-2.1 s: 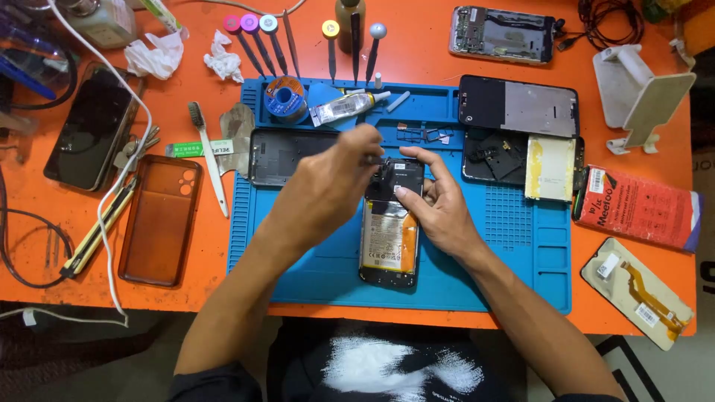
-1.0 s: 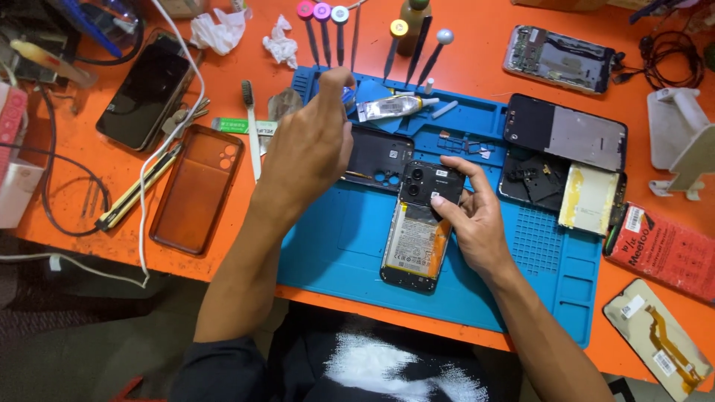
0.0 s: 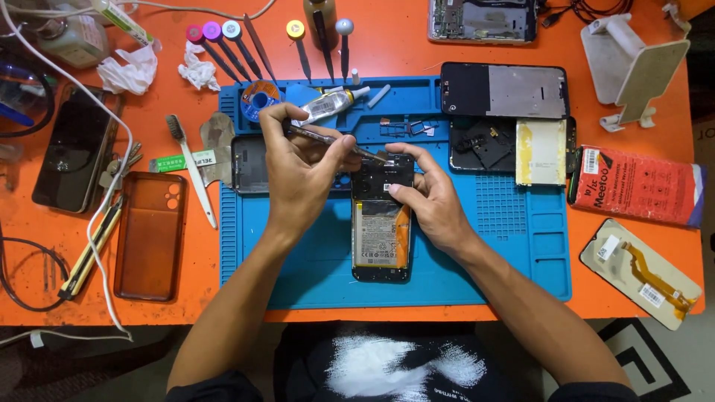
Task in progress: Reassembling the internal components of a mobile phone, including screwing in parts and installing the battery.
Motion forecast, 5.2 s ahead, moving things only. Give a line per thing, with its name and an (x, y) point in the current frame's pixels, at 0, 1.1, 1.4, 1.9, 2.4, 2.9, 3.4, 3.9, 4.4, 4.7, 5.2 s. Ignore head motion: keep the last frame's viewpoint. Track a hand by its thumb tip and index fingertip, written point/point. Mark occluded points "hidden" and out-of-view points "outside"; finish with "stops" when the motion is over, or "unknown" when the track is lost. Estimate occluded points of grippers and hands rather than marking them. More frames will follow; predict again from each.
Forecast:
dark precision screwdriver: (333, 142) (339, 151) (375, 171) (379, 164) (384, 157) (377, 156) (370, 155) (363, 154) (241, 120) (247, 118) (283, 134)
left hand: (348, 138)/(308, 115) (366, 152)/(326, 134) (398, 164)/(394, 163) (388, 156)/(379, 157) (372, 167)/(390, 143) (399, 159)/(371, 170) (367, 168)/(386, 160) (371, 163)/(358, 126) (259, 126)/(230, 91) (261, 127)/(240, 92) (308, 138)/(262, 104)
right hand: (390, 189)/(388, 142) (390, 189)/(386, 146) (392, 187)/(387, 147) (389, 191)/(386, 149) (388, 185)/(386, 149) (389, 186)/(387, 153) (388, 187)/(388, 153) (386, 190)/(385, 155) stops

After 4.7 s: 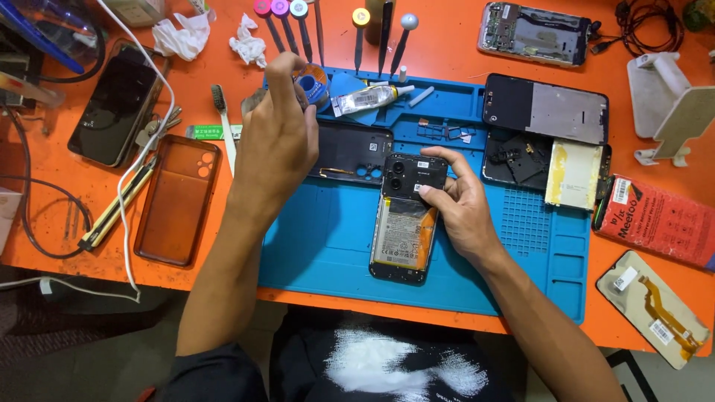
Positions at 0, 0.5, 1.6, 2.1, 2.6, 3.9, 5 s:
dark precision screwdriver: (302, 96) (337, 116) (377, 143) (374, 145) (411, 174) (379, 137) (374, 140)
left hand: (310, 107)/(302, 69) (359, 123)/(324, 83) (392, 154)/(366, 110) (392, 156)/(364, 109) (430, 180)/(419, 152) (381, 129)/(358, 102) (377, 134)/(357, 103)
right hand: (422, 187)/(424, 154) (419, 189)/(424, 157) (417, 184)/(415, 178) (412, 201)/(422, 143) (411, 205)/(420, 149) (420, 188)/(420, 170) (417, 182)/(417, 176)

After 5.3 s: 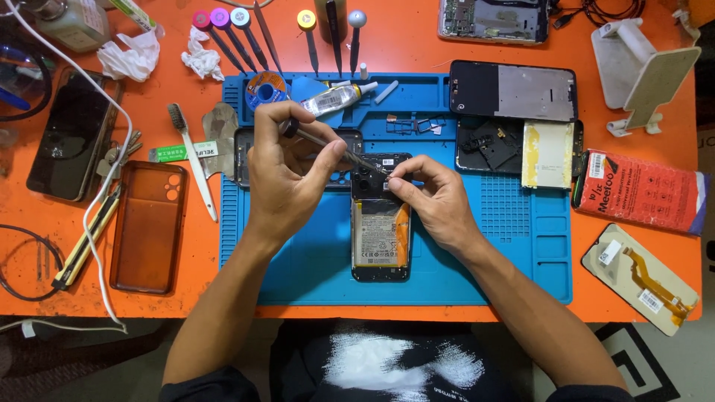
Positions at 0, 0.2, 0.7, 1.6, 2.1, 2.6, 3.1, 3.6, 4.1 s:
dark precision screwdriver: (334, 147) (334, 149) (335, 150) (367, 182) hidden hidden hidden hidden hidden
left hand: (339, 144)/(311, 115) (342, 146)/(312, 117) (346, 149)/(316, 118) (390, 180)/(378, 157) (393, 187)/(398, 168) (388, 184)/(381, 173) (383, 186)/(388, 180) (388, 186)/(394, 177) (393, 192)/(405, 177)
right hand: (390, 182)/(390, 178) (390, 181)/(390, 177) (388, 185)/(386, 177) (381, 203)/(385, 143) stops

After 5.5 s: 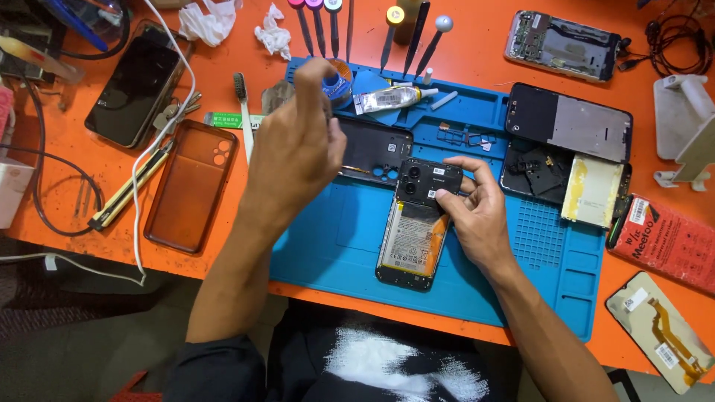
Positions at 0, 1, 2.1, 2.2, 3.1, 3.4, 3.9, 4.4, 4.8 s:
dark precision screwdriver: hidden (328, 109) (410, 144) (411, 143) (410, 143) (412, 143) (423, 164) (451, 170) hidden
left hand: (328, 119)/(328, 80) (354, 127)/(332, 80) (418, 150)/(390, 113) (418, 152)/(390, 113) (418, 152)/(390, 113) (418, 147)/(391, 108) (439, 177)/(438, 145) (457, 174)/(453, 164) (455, 176)/(475, 160)

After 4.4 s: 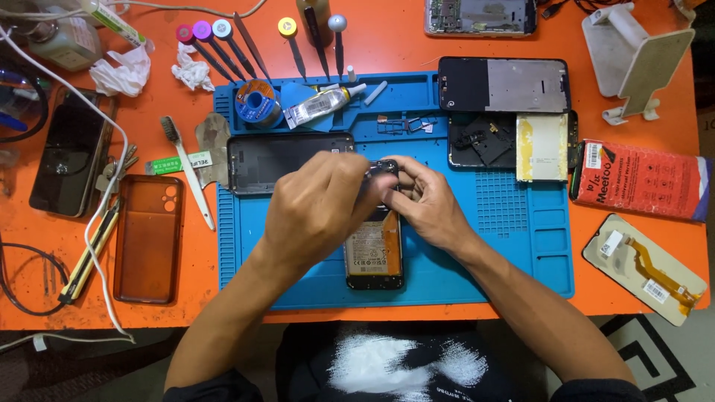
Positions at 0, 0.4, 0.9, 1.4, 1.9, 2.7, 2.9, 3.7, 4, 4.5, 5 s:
dark precision screwdriver: (372, 171) hidden hidden hidden hidden (328, 163) (291, 155) (253, 148) (240, 146) (321, 156) (340, 169)
left hand: (379, 173)/(371, 165) (379, 174)/(388, 157) (383, 171)/(391, 160) (372, 174)/(382, 165) (372, 177)/(375, 171) (355, 169)/(327, 138) (326, 169)/(289, 124) (229, 168)/(233, 127) (239, 158)/(227, 123) (338, 162)/(300, 119) (354, 176)/(323, 130)
right hand: (377, 193)/(373, 159) (377, 192)/(373, 158) (379, 194)/(375, 160) (378, 192)/(373, 158) (378, 193)/(372, 158) (378, 195)/(370, 160) (378, 195)/(372, 160) (377, 193)/(374, 164) (377, 193)/(372, 164) (406, 177)/(386, 151) (405, 176)/(383, 154)

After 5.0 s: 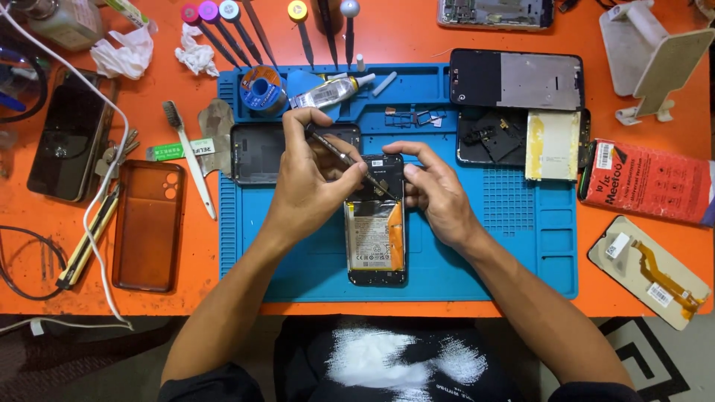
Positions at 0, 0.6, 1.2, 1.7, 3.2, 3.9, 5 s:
dark precision screwdriver: (347, 161) (348, 161) (344, 160) (344, 159) (351, 168) (375, 195) hidden
left hand: (361, 169)/(331, 121) (360, 167)/(329, 119) (355, 165)/(323, 120) (356, 167)/(325, 120) (365, 178)/(338, 133) (387, 202)/(383, 181) (388, 208)/(399, 200)
right hand: (412, 170)/(391, 147) (402, 184)/(386, 149) (399, 195)/(381, 146) (401, 194)/(382, 145) (400, 201)/(383, 149) stops

